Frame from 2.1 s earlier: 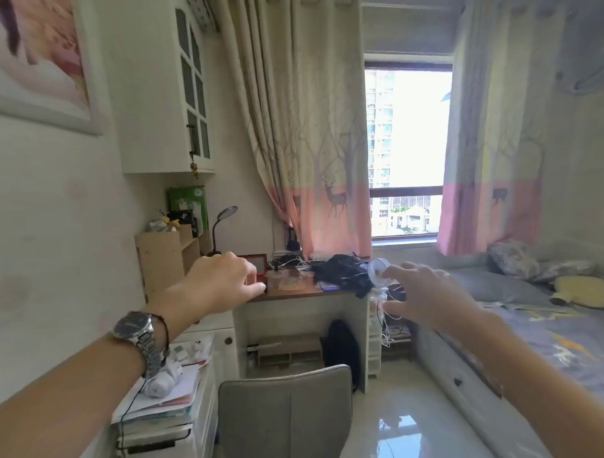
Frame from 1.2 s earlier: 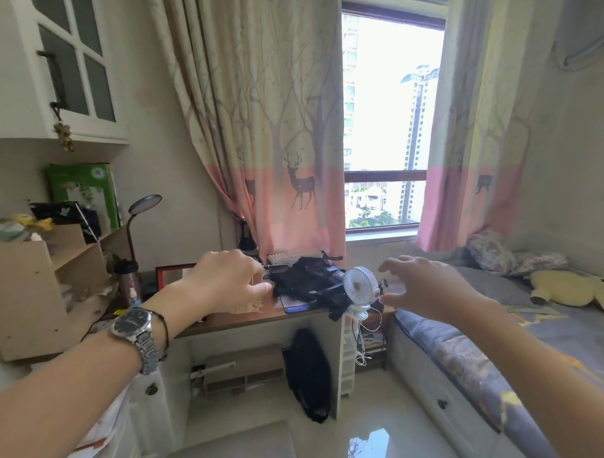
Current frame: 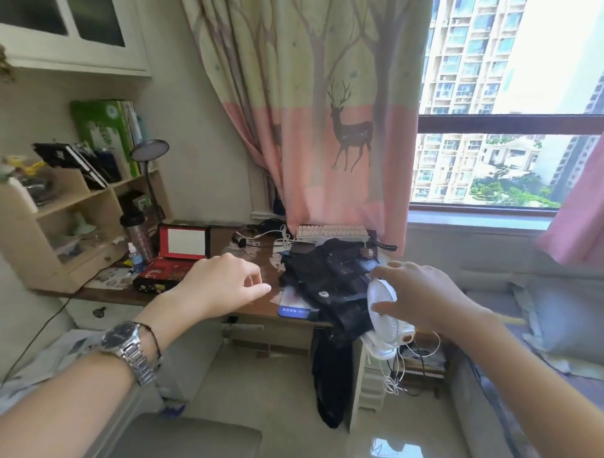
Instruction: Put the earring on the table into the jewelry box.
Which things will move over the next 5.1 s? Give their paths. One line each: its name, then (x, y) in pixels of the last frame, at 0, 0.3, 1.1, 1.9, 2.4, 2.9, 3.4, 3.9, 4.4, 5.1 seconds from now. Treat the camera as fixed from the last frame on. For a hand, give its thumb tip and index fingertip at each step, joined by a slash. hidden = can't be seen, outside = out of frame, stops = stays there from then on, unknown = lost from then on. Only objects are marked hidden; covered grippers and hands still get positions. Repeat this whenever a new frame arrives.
left hand: (275, 282)/(262, 284) (264, 253)/(255, 257) (272, 204)/(265, 207) (218, 211)/(216, 216) (208, 250)/(210, 254) (180, 273)/(183, 275) (196, 271)/(200, 273) (203, 274)/(208, 275) (203, 275)/(207, 276) (192, 271)/(198, 271)
right hand: (366, 300)/(364, 270) (332, 261)/(330, 238) (309, 209)/(307, 199) (240, 223)/(243, 215) (230, 259)/(233, 251) (211, 283)/(216, 272) (222, 280)/(223, 276) (219, 281)/(219, 278) (218, 282)/(219, 279) (214, 275)/(215, 271)

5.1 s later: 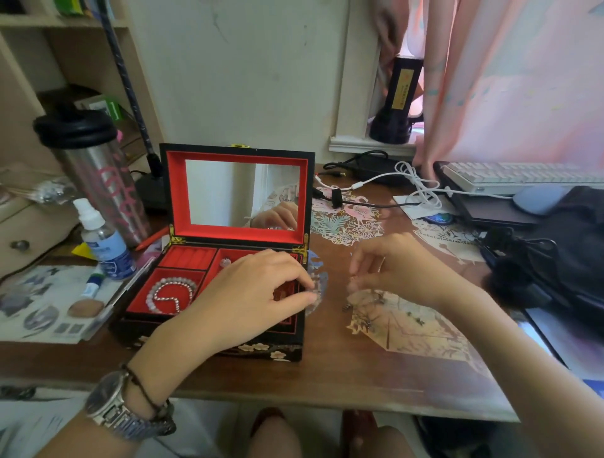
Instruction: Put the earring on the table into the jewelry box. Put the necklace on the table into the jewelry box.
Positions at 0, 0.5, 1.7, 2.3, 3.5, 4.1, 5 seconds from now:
silver ring: (352, 292) (276, 244) (198, 253) (192, 257) (193, 262) (197, 261) (204, 260)
left hand: (317, 294)/(317, 286) (210, 279)/(216, 274) (187, 283)/(193, 253) (183, 283)/(192, 255) (186, 284)/(192, 254) (199, 281)/(202, 255) (358, 308)/(352, 295)
right hand: (349, 290)/(354, 279) (279, 252)/(271, 239) (197, 254)/(196, 247) (192, 259)/(192, 253) (187, 272)/(193, 260) (258, 255)/(252, 233) (415, 312)/(406, 288)

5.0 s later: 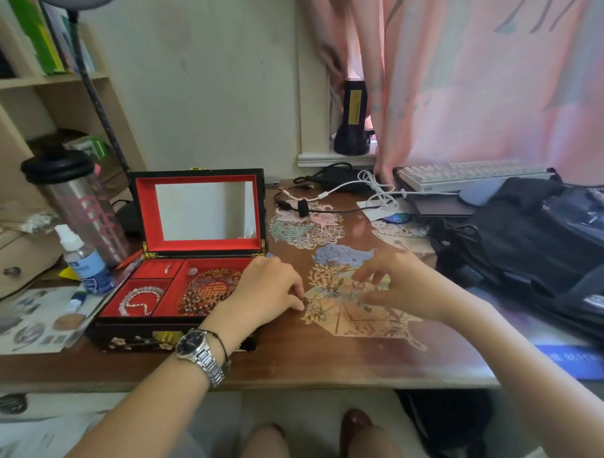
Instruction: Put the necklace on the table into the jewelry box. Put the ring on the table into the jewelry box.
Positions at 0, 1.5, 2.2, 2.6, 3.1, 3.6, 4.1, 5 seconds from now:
thin silver necklace: (319, 312) (317, 299) (318, 234) (264, 213) (213, 245) (228, 279) (229, 294) hidden
left hand: (311, 301)/(308, 290) (284, 213)/(285, 218) (259, 230)/(261, 233) (247, 235)/(250, 238) (201, 264)/(201, 265) (203, 280)/(202, 283) (204, 282)/(209, 286) (312, 273)/(311, 260)
right hand: (356, 298)/(351, 279) (317, 296)/(318, 299) (309, 200)/(309, 202) (258, 163)/(258, 165) (201, 202)/(201, 204) (221, 260)/(221, 262) (226, 284)/(222, 284) (362, 267)/(354, 256)

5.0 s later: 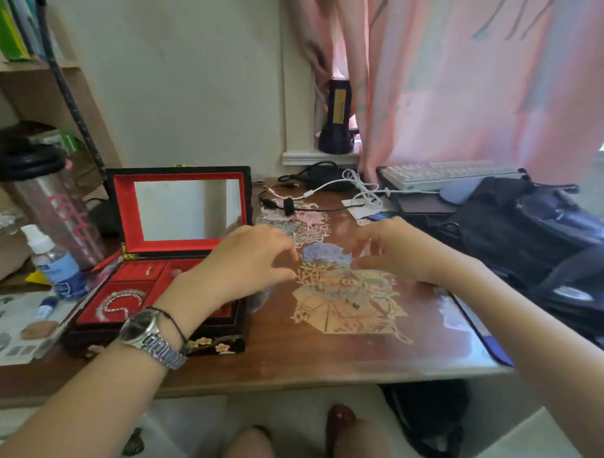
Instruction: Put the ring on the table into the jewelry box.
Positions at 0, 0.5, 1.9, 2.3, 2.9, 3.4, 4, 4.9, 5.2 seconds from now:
small silver earring: (356, 305) (356, 305) (352, 304) (345, 291) (241, 259) (157, 260) (129, 253) (141, 264) (139, 268)
small silver earring: (332, 291) (344, 297) (323, 282) (307, 281) (192, 264) (119, 282) stops
left hand: (303, 272)/(301, 259) (355, 302)/(360, 291) (323, 282)/(327, 279) (308, 282)/(312, 280) (196, 264)/(202, 250) (126, 286)/(124, 273) (119, 282)/(121, 266) stops
right hand: (351, 265)/(344, 254) (382, 289)/(373, 279) (351, 302)/(347, 301) (346, 289)/(344, 291) (242, 254)/(243, 256) (157, 255)/(160, 258) (128, 248)/(129, 248) (141, 257)/(141, 260) (137, 244)/(143, 261)

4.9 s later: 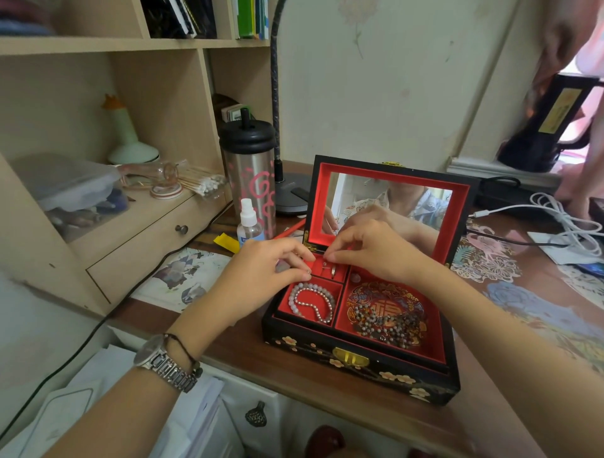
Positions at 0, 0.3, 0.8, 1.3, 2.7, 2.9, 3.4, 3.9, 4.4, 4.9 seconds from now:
small silver earring: (311, 274) (311, 273) (310, 273) (310, 274) (327, 248) (326, 254) (329, 261) (323, 259) (315, 267) (320, 268)
left hand: (312, 273)/(313, 258) (312, 273)/(314, 259) (312, 273)/(313, 258) (312, 275)/(313, 260) (327, 247)/(328, 242) (326, 255)/(327, 249) (331, 260)/(330, 257) (323, 257)/(327, 252) (312, 266)/(316, 263) (321, 274)/(324, 263)
right hand: (327, 253)/(323, 255) (329, 239)/(326, 258) (330, 232)/(327, 261) (330, 231)/(325, 263) (360, 215)/(344, 249) (363, 216)/(347, 250) (363, 217)/(346, 249) (363, 219)/(347, 250) (349, 222)/(340, 243) (352, 214)/(330, 257)

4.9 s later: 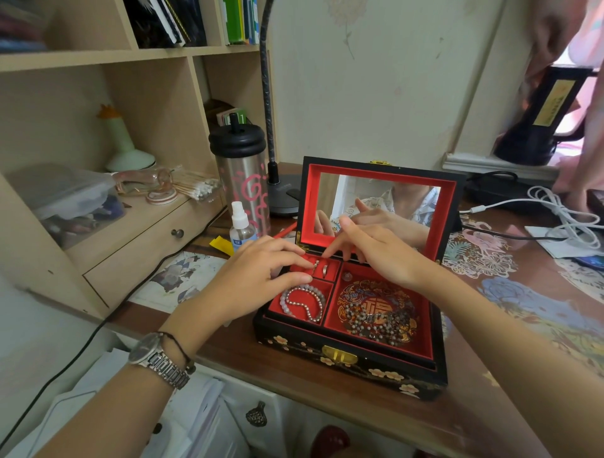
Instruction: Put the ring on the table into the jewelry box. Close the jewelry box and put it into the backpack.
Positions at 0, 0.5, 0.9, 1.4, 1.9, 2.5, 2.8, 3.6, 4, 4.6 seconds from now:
black floral jewelry box with red lining: (361, 281) (361, 281) (361, 281) (361, 281) (361, 283) (362, 326) (352, 326) (350, 322) (349, 319) (347, 314)
left hand: (311, 274)/(315, 262) (316, 278)/(320, 266) (316, 243)/(325, 226) (379, 183)/(391, 143) (389, 163)/(386, 169) (368, 277)/(369, 259) (353, 340)/(356, 330) (343, 382)/(367, 316) (346, 373)/(360, 316) (296, 354)/(291, 272)
right hand: (339, 213)/(321, 257) (336, 219)/(322, 259) (357, 252)/(355, 241) (423, 184)/(418, 149) (426, 177)/(413, 170) (410, 291)/(397, 249) (394, 357)/(379, 306) (388, 361)/(376, 312) (388, 360)/(377, 311) (418, 357)/(435, 272)

